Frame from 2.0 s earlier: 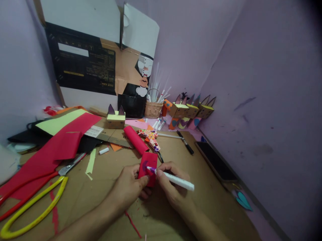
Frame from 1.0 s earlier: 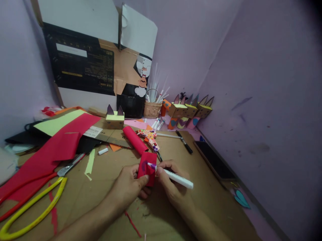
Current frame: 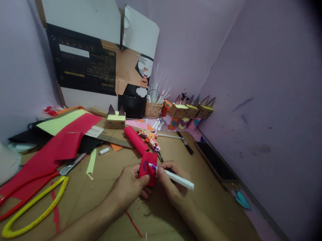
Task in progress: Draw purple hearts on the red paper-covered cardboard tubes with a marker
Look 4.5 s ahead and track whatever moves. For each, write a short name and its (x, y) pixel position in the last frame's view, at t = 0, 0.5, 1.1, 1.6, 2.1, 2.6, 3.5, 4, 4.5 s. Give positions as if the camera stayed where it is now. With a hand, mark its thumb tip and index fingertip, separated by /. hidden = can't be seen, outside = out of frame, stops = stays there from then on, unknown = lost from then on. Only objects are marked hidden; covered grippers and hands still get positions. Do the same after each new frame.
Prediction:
left hand: (154, 177)/(152, 174) (154, 177)/(151, 175) (155, 178)/(152, 175) (154, 177)/(152, 175) (153, 177)/(151, 175) (152, 177)/(151, 174) (152, 183)/(153, 175) stops

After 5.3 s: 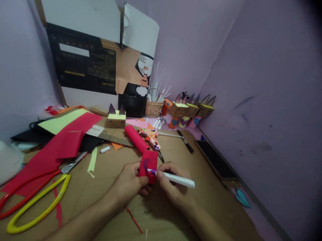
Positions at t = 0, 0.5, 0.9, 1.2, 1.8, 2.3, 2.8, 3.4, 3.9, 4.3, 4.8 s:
right hand: (159, 173)/(158, 176) (158, 173)/(157, 178) (160, 173)/(159, 178) (160, 172)/(160, 177) (161, 167)/(159, 168) (160, 167)/(158, 169) (160, 170)/(158, 174) (161, 166)/(159, 168) (160, 169)/(158, 173) (162, 168)/(160, 172) (159, 171)/(158, 175)

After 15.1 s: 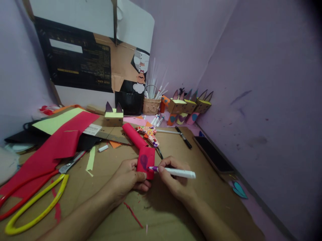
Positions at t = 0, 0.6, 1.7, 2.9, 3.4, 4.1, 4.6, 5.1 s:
right hand: (160, 168)/(159, 173) (159, 168)/(158, 173) (159, 163)/(158, 165) (158, 166)/(157, 170) (162, 162)/(160, 165) (159, 166)/(158, 169) (159, 169)/(159, 175) (159, 165)/(158, 169)

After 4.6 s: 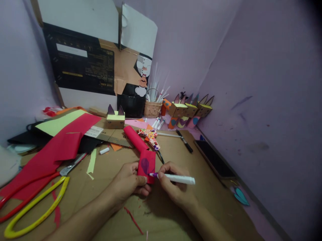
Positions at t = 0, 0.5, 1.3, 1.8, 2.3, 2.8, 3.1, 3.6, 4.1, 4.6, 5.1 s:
white marker with purple tip: (173, 177) (173, 175) (172, 177) (176, 172) (173, 173) (174, 176) (175, 176) (174, 172) (174, 177) (177, 171) (174, 171)
right hand: (160, 174)/(160, 179) (160, 170)/(159, 174) (160, 173)/(158, 177) (163, 166)/(162, 170) (162, 168)/(160, 170) (161, 172)/(160, 178) (162, 172)/(162, 177) (162, 167)/(160, 170) (161, 172)/(160, 177) (165, 165)/(163, 168) (162, 167)/(161, 170)

